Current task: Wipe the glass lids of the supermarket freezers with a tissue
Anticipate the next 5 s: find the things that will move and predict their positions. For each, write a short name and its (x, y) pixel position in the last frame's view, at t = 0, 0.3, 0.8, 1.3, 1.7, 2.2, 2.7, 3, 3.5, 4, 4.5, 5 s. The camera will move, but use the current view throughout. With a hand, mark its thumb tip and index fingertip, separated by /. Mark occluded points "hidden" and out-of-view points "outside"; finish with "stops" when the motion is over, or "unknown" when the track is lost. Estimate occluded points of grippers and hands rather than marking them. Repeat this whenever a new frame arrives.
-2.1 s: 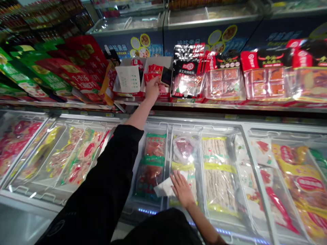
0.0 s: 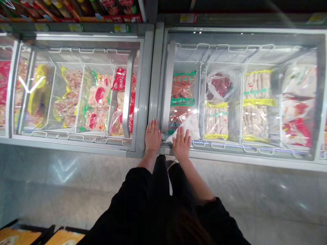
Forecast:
white tissue: (187, 129) (189, 136) (183, 132) (182, 130) (179, 130) (179, 125) (185, 119) (191, 117) (196, 116) (200, 111) (194, 113) (191, 110)
left hand: (158, 131)/(156, 119) (158, 131)/(157, 120) (158, 130)/(157, 119) (157, 130)/(156, 119) (157, 130)/(156, 119) (157, 130)/(156, 119) (158, 130)/(157, 119) (158, 123)/(159, 112) (160, 95)/(161, 84) stops
right hand: (174, 139)/(179, 128) (178, 145)/(181, 133) (175, 144)/(173, 134) (174, 144)/(170, 134) (172, 144)/(170, 134) (172, 138)/(170, 128) (176, 133)/(174, 122) (176, 121)/(181, 110) (180, 116)/(186, 105) (183, 114)/(186, 103) (178, 118)/(180, 106) (176, 117)/(176, 105)

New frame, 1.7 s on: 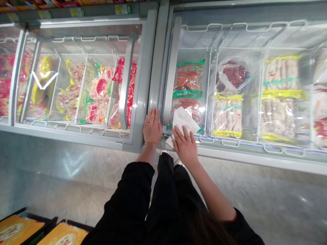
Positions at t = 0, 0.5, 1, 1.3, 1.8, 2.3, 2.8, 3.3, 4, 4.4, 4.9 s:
white tissue: (183, 123) (184, 117) (190, 110) (197, 107) (204, 106) (208, 99) (202, 101) (198, 98) (203, 86) (200, 94) (199, 105)
left hand: (158, 122)/(157, 109) (158, 122)/(157, 110) (158, 122)/(158, 110) (158, 113)/(161, 101) (162, 81)/(164, 69) stops
right hand: (174, 139)/(172, 127) (174, 132)/(173, 120) (179, 126)/(177, 113) (180, 111)/(186, 100) (185, 107)/(192, 94) (188, 105)/(192, 91) (182, 109)/(185, 95) (180, 108)/(180, 94) (182, 95)/(189, 79) (180, 108)/(182, 92) (180, 119)/(183, 102)

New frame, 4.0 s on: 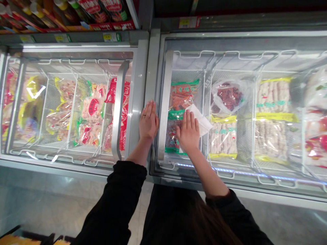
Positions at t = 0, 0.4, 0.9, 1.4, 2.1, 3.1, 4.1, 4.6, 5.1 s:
white tissue: (197, 121) (195, 129) (194, 141) (194, 146) (190, 116) (193, 102) (200, 91) (197, 82) (195, 74)
left hand: (154, 116)/(156, 102) (154, 116)/(156, 103) (154, 116)/(157, 103) (154, 116)/(157, 102) (153, 116)/(157, 102) (153, 117)/(156, 102) (156, 84)/(158, 68) stops
right hand: (177, 128)/(183, 112) (175, 141)/(177, 125) (175, 153)/(177, 138) (175, 156)/(176, 142) (173, 123)/(175, 109) (175, 109)/(178, 96) (180, 96)/(187, 80) (180, 91)/(182, 75) (178, 84)/(178, 71)

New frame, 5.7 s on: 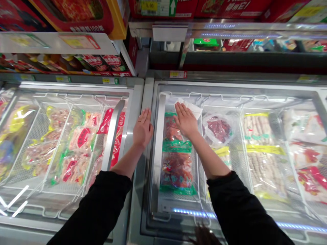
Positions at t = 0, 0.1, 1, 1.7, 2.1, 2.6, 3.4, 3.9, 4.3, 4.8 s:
white tissue: (189, 109) (185, 101) (184, 95) (177, 89) (172, 88) (172, 88) (188, 92) (191, 94) (181, 113) (178, 124)
right hand: (174, 115)/(174, 104) (171, 107)/(174, 97) (174, 100)/(170, 92) (166, 91)/(162, 87) (161, 88)/(157, 87) (161, 89)/(156, 88) (179, 98)/(176, 90) (180, 100)/(178, 91) (168, 117)/(165, 109) (164, 132)/(157, 124)

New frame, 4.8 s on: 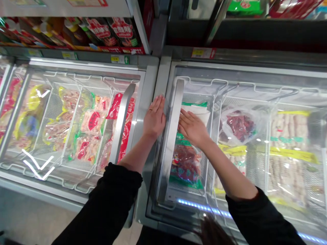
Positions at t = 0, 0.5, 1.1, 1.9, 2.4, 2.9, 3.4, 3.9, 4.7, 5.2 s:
white tissue: (195, 116) (197, 122) (195, 158) (150, 125) (152, 108) (157, 108) (155, 129) (150, 154) (145, 182) (153, 194)
left hand: (161, 112)/(166, 97) (162, 112)/(166, 97) (161, 113)/(165, 101) (163, 136)/(169, 124) (162, 120)/(166, 107) (165, 118)/(172, 110) (163, 139)/(170, 131) (158, 166)/(166, 155) (151, 194)/(159, 183) (150, 197)/(151, 182)
right hand: (177, 124)/(170, 114) (179, 131)/(172, 122) (203, 146)/(204, 129) (165, 142)/(171, 123) (168, 118)/(174, 100) (171, 118)/(178, 99) (170, 138)/(171, 119) (168, 157)/(167, 139) (165, 181)/(164, 164) (169, 182)/(164, 166)

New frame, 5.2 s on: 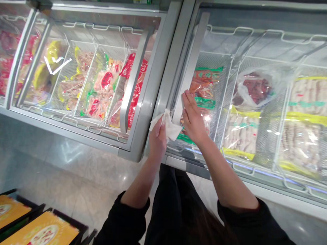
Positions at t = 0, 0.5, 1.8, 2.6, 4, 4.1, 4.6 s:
white tissue: (166, 125) (160, 133) (149, 146) (162, 106) (168, 76) (170, 68) (177, 38)
left hand: (162, 128)/(164, 115) (163, 139)/(168, 125) (154, 158)/(153, 145) (165, 118)/(169, 104) (170, 84)/(175, 69) (172, 80)/(176, 65) (178, 56)/(184, 41)
right hand: (183, 110)/(181, 92) (185, 112)/(181, 93) (190, 151)/(188, 134) (175, 85)/(176, 69) (183, 52)/(192, 31) (183, 53)/(193, 32) (186, 52)/(195, 31)

